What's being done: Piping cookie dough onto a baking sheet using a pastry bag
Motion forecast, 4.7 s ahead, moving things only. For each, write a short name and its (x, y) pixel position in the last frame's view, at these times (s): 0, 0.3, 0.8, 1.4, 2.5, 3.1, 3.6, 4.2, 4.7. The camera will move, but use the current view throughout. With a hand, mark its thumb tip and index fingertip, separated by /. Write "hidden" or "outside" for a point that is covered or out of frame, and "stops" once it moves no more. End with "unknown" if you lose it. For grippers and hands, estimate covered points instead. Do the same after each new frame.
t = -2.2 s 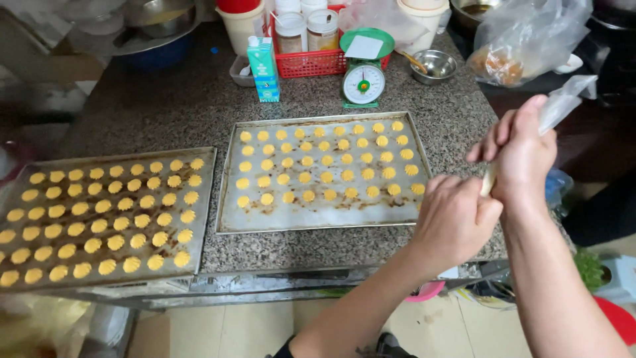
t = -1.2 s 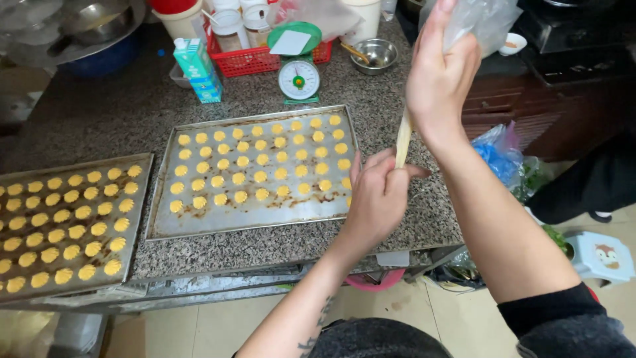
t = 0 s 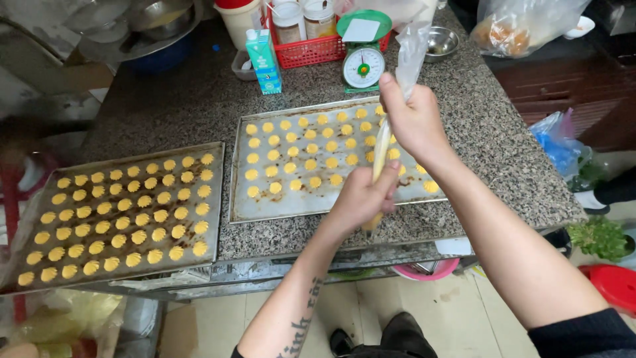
clear plastic pastry bag with yellow dough: (384, 141) (382, 166) (372, 132) (415, 142) hidden hidden hidden hidden hidden
left hand: (401, 165)/(398, 206) (396, 144)/(407, 192) (391, 123)/(392, 149) (431, 135)/(425, 149) (418, 150)/(412, 158) (406, 163)/(401, 170) (404, 167)/(399, 174) (391, 150)/(384, 157) (399, 163)/(390, 168)
right hand: (387, 73)/(387, 114) (376, 125)/(376, 144) (409, 169)/(402, 146) (413, 180)/(434, 174) (411, 189)/(413, 183) (411, 185)/(417, 180) (409, 181)/(422, 178) (385, 182)/(408, 171) (393, 189)/(400, 184)

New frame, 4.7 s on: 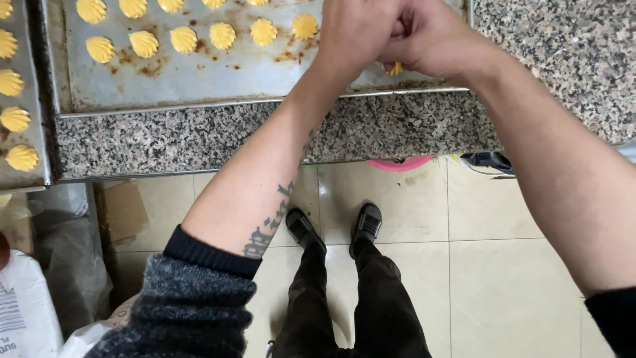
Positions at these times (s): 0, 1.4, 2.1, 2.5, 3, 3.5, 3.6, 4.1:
left hand: outside/(375, 10) outside outside outside/(323, 9) outside/(327, 4) outside/(324, 7) (335, 0)/(321, 11) (296, 75)/(287, 84)
right hand: (374, 54)/(386, 46) (376, 47)/(388, 42) (322, 55)/(349, 38) (327, 54)/(335, 43) (339, 53)/(335, 39) (335, 48)/(334, 37) stops

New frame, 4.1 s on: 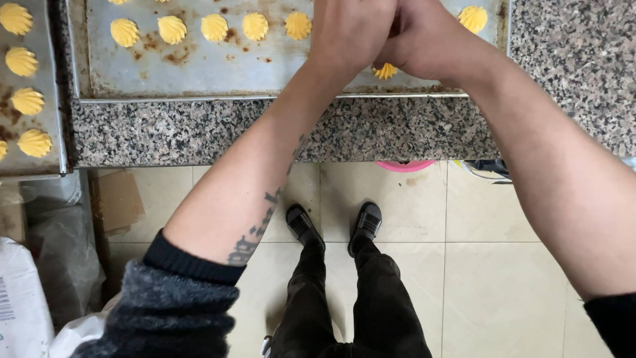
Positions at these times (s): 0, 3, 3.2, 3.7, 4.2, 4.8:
clear plastic pastry bag with yellow dough: hidden hidden outside (433, 163) (635, 270) outside
left hand: (315, 74)/(305, 83) outside outside (423, 206)/(397, 201) (590, 275)/(558, 297) outside
right hand: (364, 49)/(364, 42) (327, 42)/outside (401, 36)/(393, 4) (495, 135)/(428, 90) (621, 226)/(546, 190) unknown

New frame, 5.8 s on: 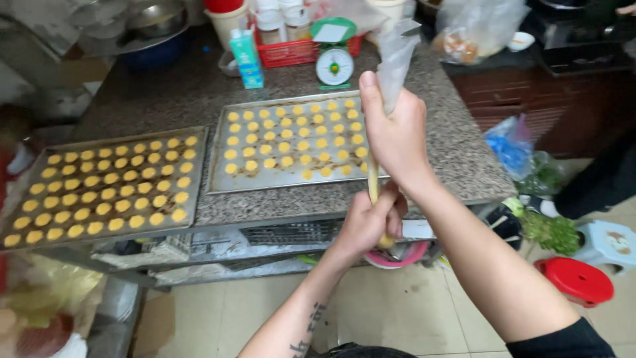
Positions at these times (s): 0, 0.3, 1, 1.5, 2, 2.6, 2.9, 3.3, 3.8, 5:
clear plastic pastry bag with yellow dough: (375, 164) (295, 177) (232, 129) hidden hidden hidden hidden hidden hidden (302, 155)
left hand: (398, 187)/(401, 225) (296, 168)/(315, 153) (248, 121)/(254, 142) (293, 131)/(298, 138) (301, 147)/(300, 157) (298, 148)/(294, 156) (288, 155)/(285, 164) (267, 181)/(265, 191) (259, 188)/(258, 201) (311, 152)/(315, 148)
right hand: (370, 72)/(371, 115) (309, 135)/(310, 159) (275, 170)/(277, 152) (289, 164)/(290, 157) (295, 176)/(300, 175) (294, 176)/(298, 174) (296, 175)/(300, 173) (298, 174)/(302, 172) (298, 173)/(301, 171) (328, 192)/(330, 181)

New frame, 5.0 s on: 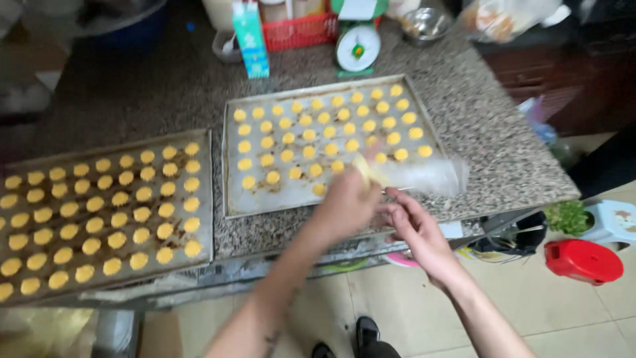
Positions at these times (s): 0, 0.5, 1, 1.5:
clear plastic pastry bag with yellow dough: (376, 175) (506, 228) (532, 177) (495, 125)
left hand: (393, 174)/(389, 164) (465, 263)/(470, 268) (514, 202)/(504, 208) (488, 160)/(482, 174)
right hand: (391, 210)/(384, 193) (565, 197)/(516, 212) (581, 109)/(545, 158) (528, 32)/(511, 82)

